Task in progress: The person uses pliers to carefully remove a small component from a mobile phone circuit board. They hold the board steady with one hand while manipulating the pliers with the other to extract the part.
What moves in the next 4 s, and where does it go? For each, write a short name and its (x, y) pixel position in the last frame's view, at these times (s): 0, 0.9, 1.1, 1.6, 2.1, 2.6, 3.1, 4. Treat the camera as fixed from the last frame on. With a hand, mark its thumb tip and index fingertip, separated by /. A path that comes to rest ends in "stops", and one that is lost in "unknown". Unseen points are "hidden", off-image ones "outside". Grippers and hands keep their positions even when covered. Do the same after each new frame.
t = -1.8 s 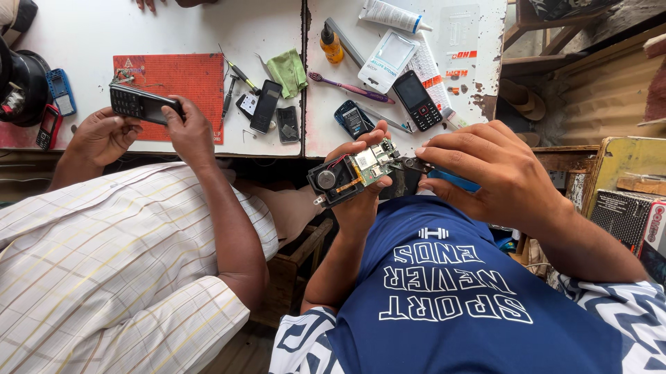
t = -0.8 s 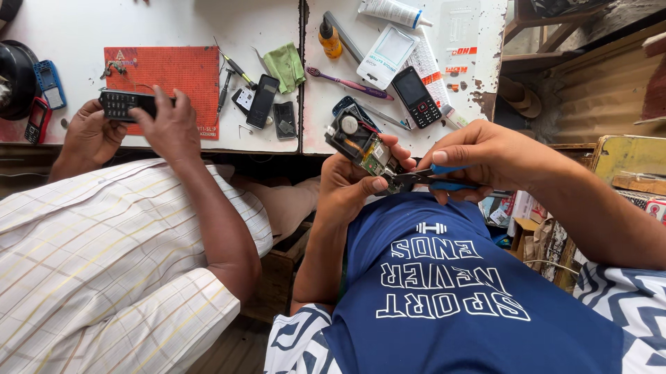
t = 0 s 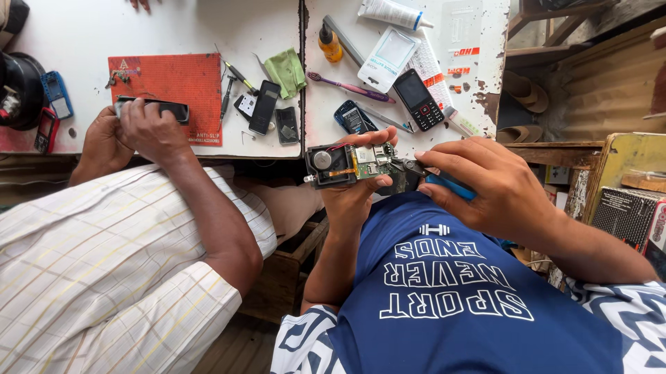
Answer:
phone circuit board with speaker: (351, 164) (356, 168) (353, 162) (377, 146) (347, 136) (353, 146) (355, 141) (378, 150)
left hand: (391, 180)/(367, 138) (397, 181)/(368, 142) (395, 176)/(368, 135) (385, 180)/(398, 140) (369, 162)/(368, 125) (391, 172)/(372, 128) (382, 166)/(377, 125) (387, 179)/(394, 145)
right hand: (424, 192)/(422, 158) (426, 187)/(422, 151) (424, 184)/(418, 151) (440, 160)/(422, 175) (446, 187)/(424, 175) (421, 186)/(421, 151) (421, 191)/(413, 158) (424, 184)/(410, 171)

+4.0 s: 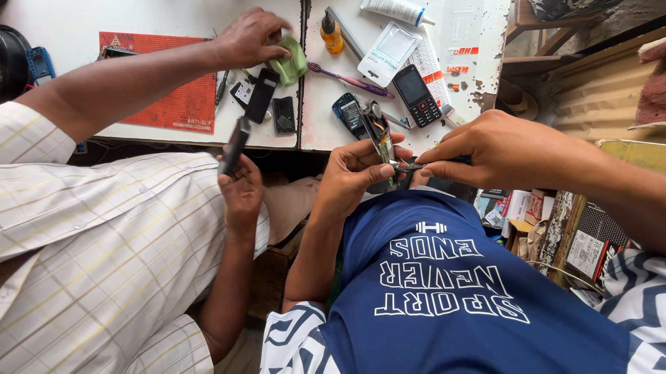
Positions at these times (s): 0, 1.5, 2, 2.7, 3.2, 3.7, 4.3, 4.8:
phone circuit board with speaker: (381, 141) (416, 151) (363, 126) (370, 125) (380, 135) (350, 131) (352, 137) (337, 134)
blue-handled pliers: (429, 165) hidden (463, 140) (436, 159) (438, 150) (452, 131) (521, 178) (498, 173)
left hand: (391, 171)/(397, 138) (417, 191)/(428, 161) (365, 145)/(383, 118) (383, 153)/(393, 119) (387, 169)/(403, 136) (346, 159)/(374, 124) (344, 169)/(378, 131) (215, 130)/(222, 120)
right hand: (428, 176)/(413, 163) (442, 178)/(447, 176) (450, 156)/(444, 120) (426, 172)/(422, 138) (459, 154)/(443, 145) (462, 136)/(453, 122) (533, 175)/(521, 171) (477, 203)/(471, 204)

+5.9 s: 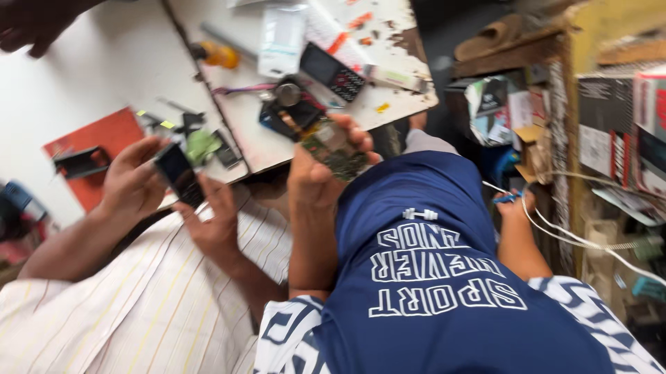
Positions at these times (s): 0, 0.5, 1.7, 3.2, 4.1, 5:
phone circuit board with speaker: (315, 130) (316, 153) (309, 234) (291, 199) stops
blue-handled pliers: (510, 197) (465, 169) (374, 186) (340, 207) stops
left hand: (149, 166)/(155, 145) (218, 226)/(243, 206) (347, 251)/(315, 212) (288, 203)/(249, 169) (299, 199)/(257, 174) (293, 201)/(260, 169)
right hand: (535, 163)/(517, 166) (470, 145)/(454, 144) (362, 213)/(355, 182) (334, 219)/(316, 190) stops

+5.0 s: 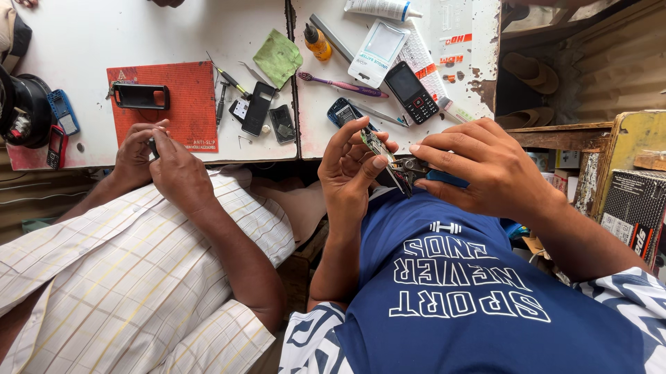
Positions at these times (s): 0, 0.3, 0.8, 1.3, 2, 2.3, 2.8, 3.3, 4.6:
phone circuit board with speaker: (385, 161) (385, 162) (385, 159) (388, 164) (391, 167) (387, 166) (391, 171) (389, 171) (399, 186)
blue-handled pliers: (429, 172) (428, 174) (425, 172) (428, 173) (435, 179) (432, 175) (430, 178) (432, 177) (430, 191)
left hand: (384, 159)/(364, 121) (387, 158)/(364, 122) (387, 158)/(361, 128) (388, 162)/(366, 127) (391, 166)/(367, 132) (390, 164)/(364, 134) (390, 167)/(372, 128) (389, 167)/(373, 128) (390, 176)/(392, 134)
right hand: (421, 186)/(415, 152) (423, 188)/(414, 153) (420, 187)/(411, 152) (428, 189)/(416, 167) (426, 196)/(417, 160) (426, 191)/(417, 160) (435, 190)/(421, 174) (429, 191)/(416, 173) (437, 178)/(422, 166)

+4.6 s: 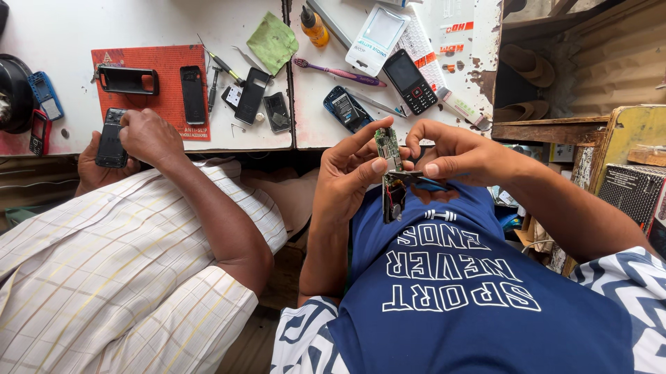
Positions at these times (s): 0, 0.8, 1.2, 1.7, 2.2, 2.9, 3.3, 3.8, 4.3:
phone circuit board with speaker: (391, 173) (383, 155) (385, 163) (385, 152) (385, 137) (390, 144) (386, 151) (392, 162) (388, 153)
blue-handled pliers: (423, 180) (427, 169) (421, 178) (426, 162) (428, 148) (432, 152) (424, 160) (431, 175) (427, 163)
left hand: (382, 164)/(386, 120) (384, 158)/(359, 117) (381, 163)/(371, 115) (385, 156)/(365, 112) (387, 142)/(365, 100) (386, 145)/(366, 103) (385, 152)/(369, 105) (386, 163)/(379, 116) (390, 159)/(367, 114)
right hand: (430, 167)/(416, 154) (412, 183)/(410, 156) (423, 171)/(412, 157) (420, 180)/(423, 150) (426, 167)/(431, 135) (418, 169)/(426, 141) (423, 166)/(437, 151) (435, 159)/(434, 154) (416, 180)/(428, 148)

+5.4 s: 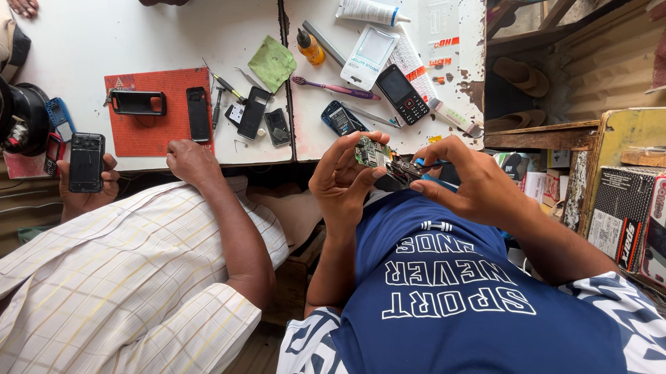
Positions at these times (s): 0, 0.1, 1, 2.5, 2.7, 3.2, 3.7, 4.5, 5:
left hand: (384, 169)/(357, 131) (382, 169)/(355, 132) (385, 179)/(354, 155) (380, 173)/(367, 130) (373, 170)/(346, 136) (391, 187)/(360, 169) (386, 182)/(360, 146) (366, 169)/(343, 131) (376, 171)/(349, 131)
right hand: (417, 191)/(426, 159) (416, 193)/(426, 160) (412, 193)/(424, 160) (426, 183)/(421, 167) (419, 195)/(429, 161) (415, 197)/(426, 160) (418, 201)/(427, 169) (429, 196)/(440, 155) (415, 196)/(430, 160)

